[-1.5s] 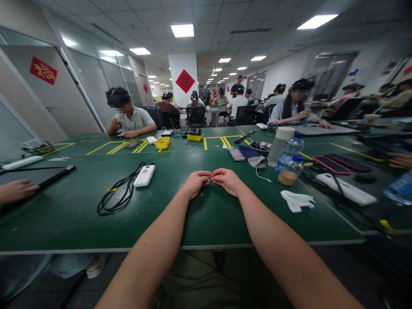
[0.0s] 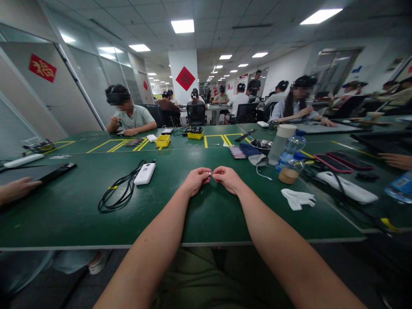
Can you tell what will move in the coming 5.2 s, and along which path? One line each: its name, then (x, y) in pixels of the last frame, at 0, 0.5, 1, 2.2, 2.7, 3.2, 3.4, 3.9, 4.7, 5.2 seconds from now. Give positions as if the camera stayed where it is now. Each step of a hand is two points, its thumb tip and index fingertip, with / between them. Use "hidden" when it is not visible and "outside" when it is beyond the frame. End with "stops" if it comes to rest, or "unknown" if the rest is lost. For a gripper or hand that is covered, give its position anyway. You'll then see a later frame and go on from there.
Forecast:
left hand: (212, 175)/(212, 172) (212, 175)/(212, 172) (211, 174)/(209, 171) (210, 171)/(212, 174) (202, 169)/(204, 170) (211, 177)/(208, 179) (209, 178)/(207, 177) (184, 175)/(187, 176) (173, 167)/(175, 170) (218, 180)/(219, 176)

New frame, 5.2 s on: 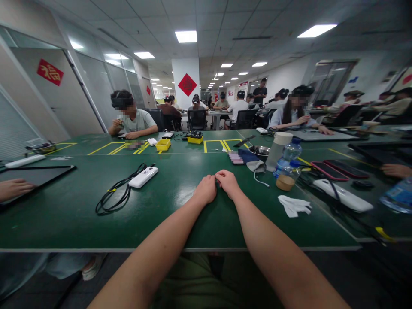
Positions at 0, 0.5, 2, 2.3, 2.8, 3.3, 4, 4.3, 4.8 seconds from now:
left hand: (216, 185)/(217, 181) (209, 186)/(210, 186) (207, 178)/(206, 175) (208, 179)/(208, 176) (210, 181)/(210, 180) stops
right hand: (217, 177)/(215, 178) (212, 186)/(209, 185) (211, 181)/(210, 180) (213, 177)/(212, 177) (212, 178)/(212, 178) stops

